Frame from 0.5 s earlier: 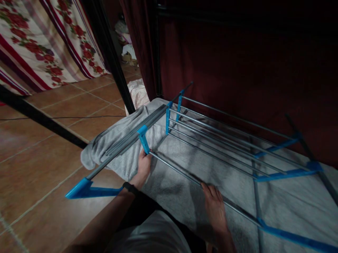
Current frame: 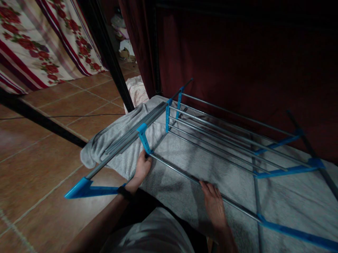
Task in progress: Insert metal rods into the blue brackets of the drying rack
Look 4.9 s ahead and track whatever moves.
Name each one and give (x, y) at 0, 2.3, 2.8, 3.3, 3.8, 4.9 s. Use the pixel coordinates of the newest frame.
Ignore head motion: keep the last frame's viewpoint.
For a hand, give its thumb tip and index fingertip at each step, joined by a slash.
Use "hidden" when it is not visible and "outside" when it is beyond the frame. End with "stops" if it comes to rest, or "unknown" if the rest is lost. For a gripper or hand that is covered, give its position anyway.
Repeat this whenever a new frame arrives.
drying rack with blue brackets: (203, 155) (209, 155) (206, 154) (202, 153) (206, 152) (214, 151)
gray metal rod: (196, 181) (192, 175) (190, 176) (195, 179) (197, 179) (203, 172)
right hand: (208, 197)/(199, 183) (265, 230)/(262, 219) (265, 229)/(261, 219) (267, 223)/(261, 220) (266, 215)/(259, 215) (273, 206)/(265, 211)

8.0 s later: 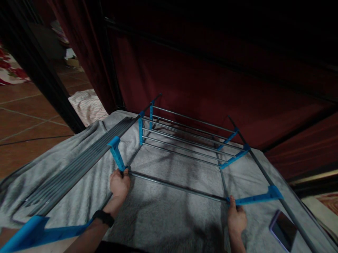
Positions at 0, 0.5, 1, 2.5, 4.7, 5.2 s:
gray metal rod: hidden hidden hidden hidden (176, 229) (174, 214)
right hand: (233, 197)/(230, 207) (234, 196)/(231, 206) (233, 198)/(231, 207) (180, 212)/(181, 203) (238, 214)/(233, 211) (233, 209)/(236, 210)

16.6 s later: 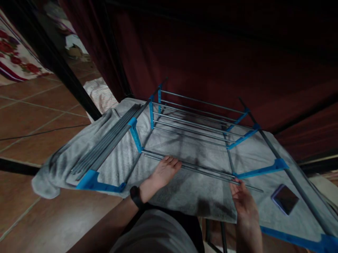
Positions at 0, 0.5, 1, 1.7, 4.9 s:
gray metal rod: (196, 171) (195, 163) (164, 148) (207, 166) (183, 172)
left hand: (177, 168)/(179, 168) (173, 163)/(181, 157) (187, 161)/(190, 155) (209, 172)/(206, 168) (161, 173)/(162, 172)

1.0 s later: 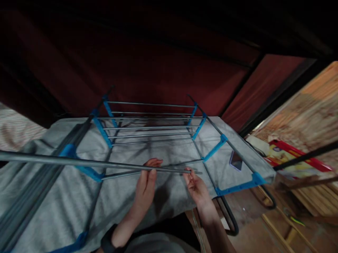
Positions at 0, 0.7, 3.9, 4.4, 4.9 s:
gray metal rod: (127, 166) (175, 165) (160, 180) stops
left hand: (153, 169)/(156, 162) (176, 170)/(175, 167) (137, 193)/(139, 190) unknown
right hand: (190, 171)/(193, 170) (190, 178)/(191, 173) (211, 157)/(208, 160) (215, 157)/(212, 160) (213, 161)/(215, 166)

